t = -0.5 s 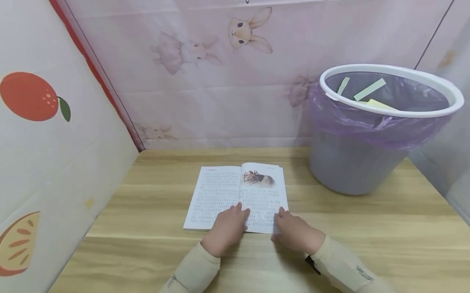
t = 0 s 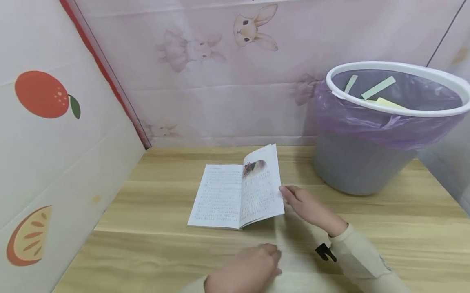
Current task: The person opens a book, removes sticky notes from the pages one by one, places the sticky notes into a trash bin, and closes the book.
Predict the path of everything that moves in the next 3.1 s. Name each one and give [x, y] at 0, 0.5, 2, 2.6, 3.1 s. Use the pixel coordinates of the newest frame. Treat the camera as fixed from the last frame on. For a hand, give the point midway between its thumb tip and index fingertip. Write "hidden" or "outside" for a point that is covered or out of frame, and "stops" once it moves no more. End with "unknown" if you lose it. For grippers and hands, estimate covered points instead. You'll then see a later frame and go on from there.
green paperback book: [239, 192] [221, 186] [219, 194] [217, 171] hidden
left hand: [271, 261] [245, 222] [239, 197] [221, 184] unknown
right hand: [274, 189] [229, 202] [257, 203] [259, 203] unknown

